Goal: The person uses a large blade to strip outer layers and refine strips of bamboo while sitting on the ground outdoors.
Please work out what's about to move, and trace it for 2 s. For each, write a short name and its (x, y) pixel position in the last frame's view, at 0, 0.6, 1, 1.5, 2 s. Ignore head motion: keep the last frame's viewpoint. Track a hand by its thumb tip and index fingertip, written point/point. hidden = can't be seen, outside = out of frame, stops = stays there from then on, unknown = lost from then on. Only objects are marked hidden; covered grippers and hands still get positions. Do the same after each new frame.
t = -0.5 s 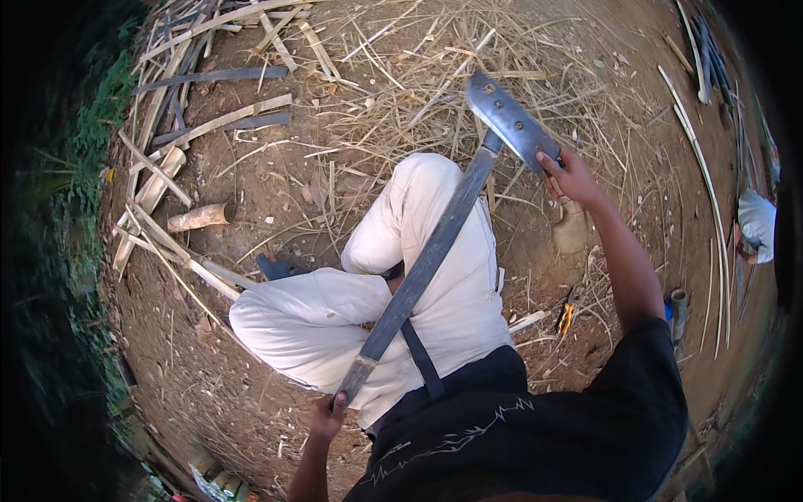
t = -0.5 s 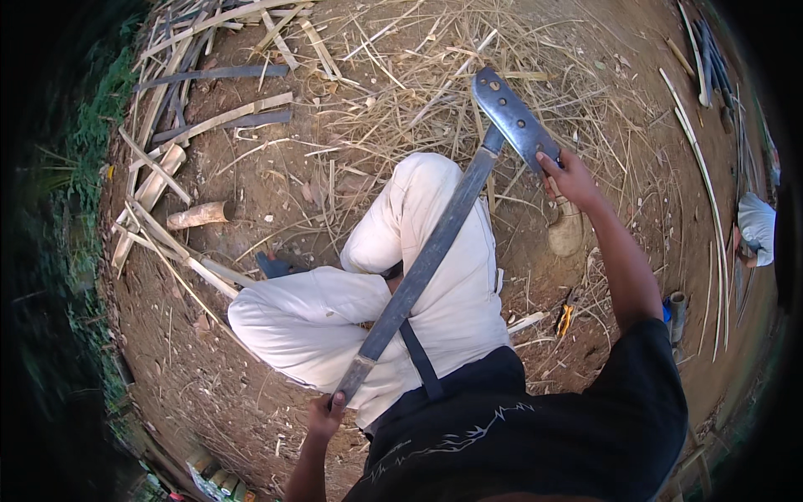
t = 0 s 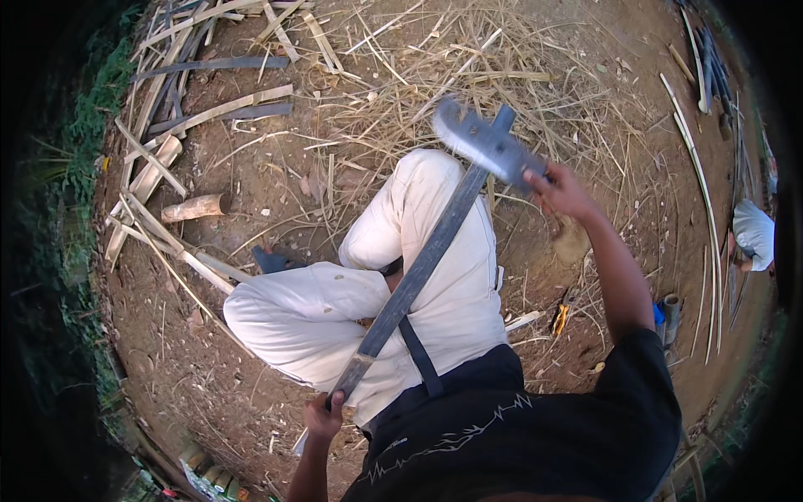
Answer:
large steel cleaver with holes: (504, 157) (496, 193) (519, 172) (501, 199) (416, 349)
long dark bamboo strip: (415, 276) (414, 289) (414, 289) (410, 308) (422, 302)
left hand: (342, 392)/(333, 405) (339, 393)/(340, 411) (336, 388)/(337, 411) (369, 390)/(371, 405) (412, 356)/(418, 360)
right hand: (529, 171)/(532, 179) (527, 198)/(530, 200) (543, 187)/(545, 192) (518, 241)/(519, 234) (478, 360)/(443, 344)

